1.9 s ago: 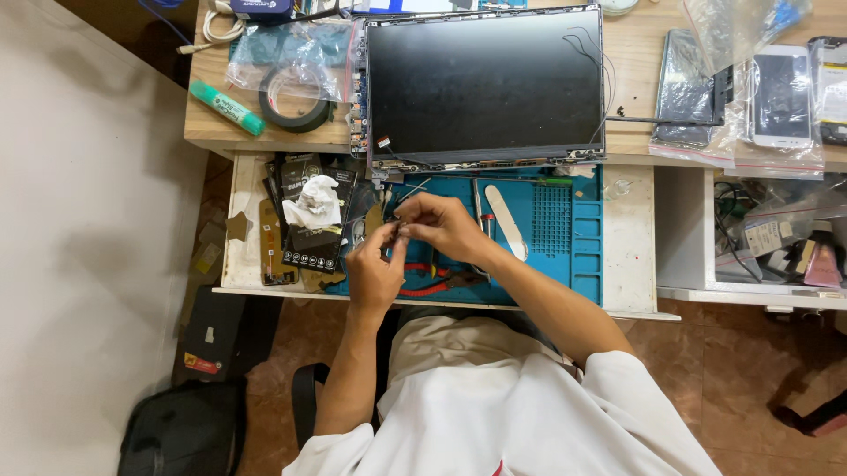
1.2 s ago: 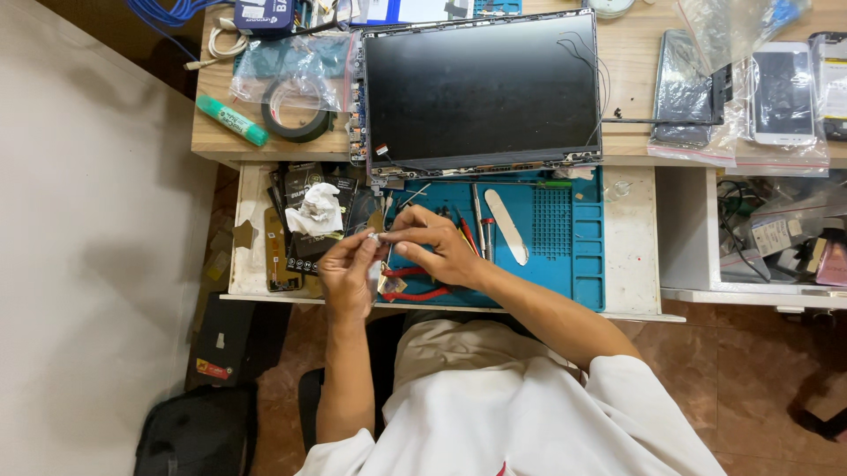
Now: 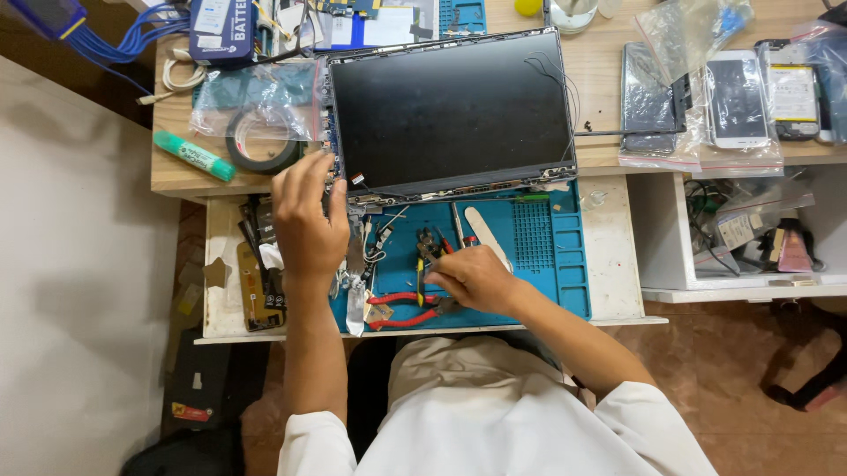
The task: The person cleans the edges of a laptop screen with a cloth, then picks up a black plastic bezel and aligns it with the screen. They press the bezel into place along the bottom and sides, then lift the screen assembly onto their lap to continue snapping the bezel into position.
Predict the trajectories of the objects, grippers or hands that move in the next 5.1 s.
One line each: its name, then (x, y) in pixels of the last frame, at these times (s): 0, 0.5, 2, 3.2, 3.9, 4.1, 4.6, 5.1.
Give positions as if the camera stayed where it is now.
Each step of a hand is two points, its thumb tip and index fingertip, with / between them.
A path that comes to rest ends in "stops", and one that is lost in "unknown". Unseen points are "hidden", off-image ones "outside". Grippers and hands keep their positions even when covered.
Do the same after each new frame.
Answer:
black plastic screen bezel: hidden hidden hidden (623, 25) (620, 29) (624, 28) outside outside
left hand: (340, 179)/(334, 154) (362, 188)/(366, 169) (364, 201)/(336, 170) (364, 211)/(328, 189) (330, 202)/(333, 188) (324, 201)/(328, 186) (324, 203)/(327, 189) (330, 207)/(328, 186)
right hand: (425, 273)/(434, 278) (501, 246)/(489, 238) (455, 206)/(462, 203) (628, 120)/(625, 120) (631, 127)/(631, 123) (636, 125)/(635, 120) (664, 109)/(664, 101) (791, 20)/(787, 5)

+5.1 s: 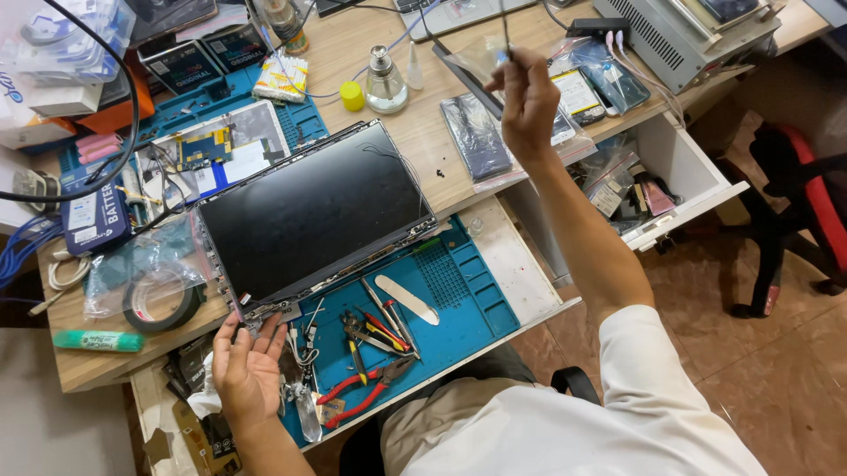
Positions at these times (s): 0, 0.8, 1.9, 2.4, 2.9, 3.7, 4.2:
black plastic screen bezel: (470, 46) (477, 19) (260, 181) (205, 223) (203, 242) stops
small white glue bottle: (414, 71) (414, 71) (414, 71) (420, 94) stops
left hand: (241, 333)/(237, 314) (250, 336)/(235, 313) (200, 303)/(200, 289) (164, 368)/(165, 351) (162, 389)/(162, 374) stops
right hand: (511, 66)/(504, 58) outside (442, 101)/(414, 107) (442, 110)/(415, 105) (430, 74)/(431, 75) (450, 79)/(451, 63) (397, 161)/(403, 144)

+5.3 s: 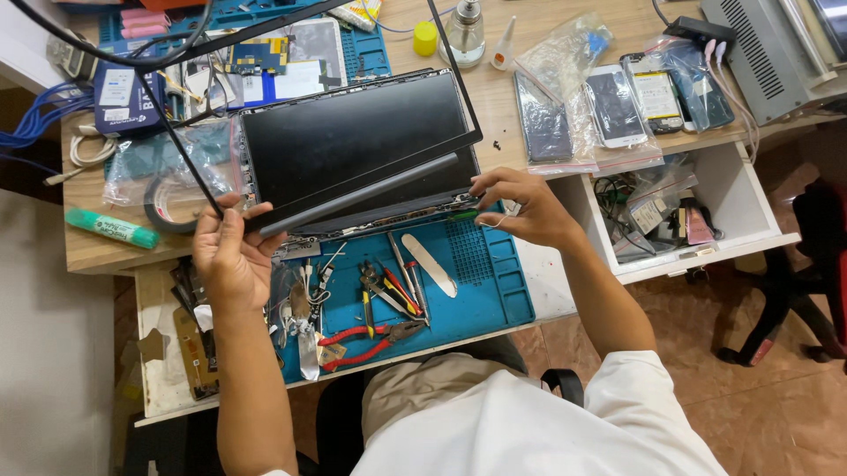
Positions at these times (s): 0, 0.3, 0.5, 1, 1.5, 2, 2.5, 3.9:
black plastic screen bezel: (311, 112) (338, 126) (337, 129) (346, 144) (355, 135) (363, 140) (363, 145) (361, 154)
left hand: (227, 212)/(233, 199) (242, 203)/(248, 191) (245, 206)/(250, 194) (259, 211)/(262, 200) (266, 208)/(260, 198) (271, 204)/(272, 198) (271, 204)/(267, 198) (282, 247)/(278, 242)
right hand: (475, 219)/(478, 213) (480, 194)/(480, 190) (483, 191)/(482, 188) (483, 195)/(482, 191) (480, 196)/(478, 193) (484, 197)/(483, 191) (465, 245)/(465, 241) (348, 228)/(345, 222)

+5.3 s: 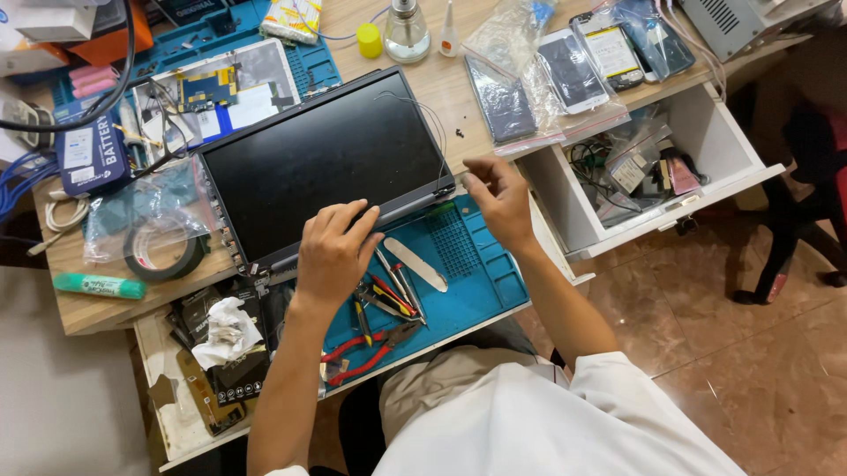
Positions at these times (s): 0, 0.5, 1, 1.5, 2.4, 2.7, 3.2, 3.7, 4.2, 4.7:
left hand: (379, 233)/(375, 211) (376, 226)/(377, 212) (376, 225)/(381, 211) (376, 228)/(379, 214) (353, 241)/(347, 222) (216, 275)/(214, 265) (253, 276)/(246, 267) (246, 278)/(241, 269) stops
right hand: (465, 178)/(464, 162) (445, 164)/(448, 131) (443, 170)/(444, 138) (446, 175)/(442, 147) (415, 206)/(413, 203) (410, 213)/(396, 202) (367, 233)/(356, 232) stops

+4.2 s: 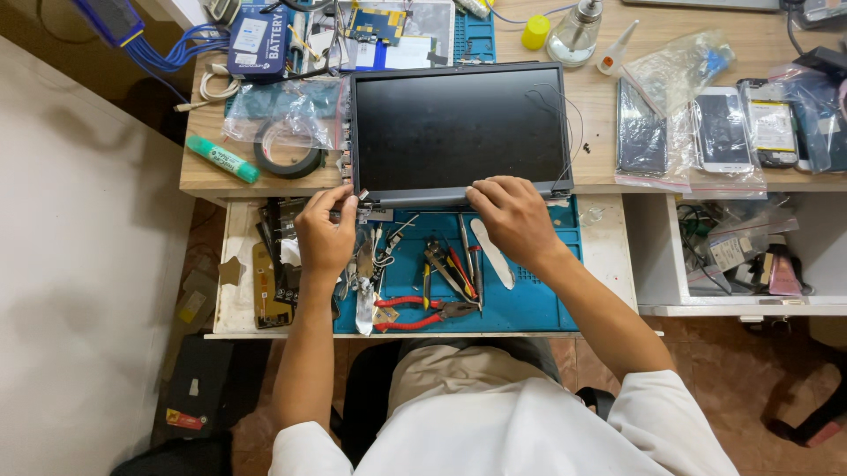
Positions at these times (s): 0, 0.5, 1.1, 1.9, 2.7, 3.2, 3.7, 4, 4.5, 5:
left hand: (352, 197)/(352, 188) (354, 200)/(351, 188) (472, 205)/(473, 189) (468, 200)/(470, 193) (471, 202)/(473, 190) (470, 197)/(475, 183) (468, 200)/(472, 195) (471, 199)/(473, 195) stops
right hand: (478, 202)/(467, 195) (478, 202)/(468, 198) (529, 227)/(526, 221) (573, 195)/(570, 178) (564, 196)/(564, 191) (564, 197)/(565, 188) (565, 197)/(566, 189) (562, 196)/(563, 192) stops

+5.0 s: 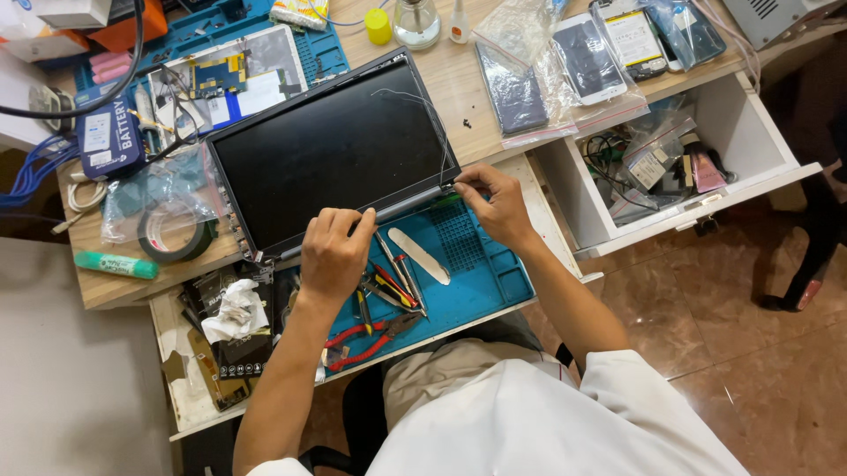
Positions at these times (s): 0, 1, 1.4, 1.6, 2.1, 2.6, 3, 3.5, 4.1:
laptop screen panel: (333, 155) (328, 160) (331, 161) (332, 160) (333, 163) (338, 163) (324, 169) (361, 259) (421, 418)
black plastic screen bezel: (333, 155) (328, 161) (331, 161) (332, 161) (333, 164) (338, 164) (324, 171) (361, 259) (421, 413)
left hand: (370, 222)/(373, 216) (211, 257)/(224, 246) (241, 253)/(249, 247) (246, 258)/(252, 251) (233, 250)/(242, 241) (244, 228)/(256, 230) (223, 262)/(235, 247) (252, 360)/(253, 329) outside/(318, 465)
right hand: (457, 184)/(455, 182) (460, 154)/(448, 144) (448, 154)/(443, 138) (452, 155)/(447, 143) (447, 155)/(442, 139) (445, 148)/(438, 146) (464, 164)/(449, 147) (517, 264)/(504, 237) (597, 411)/(556, 385)

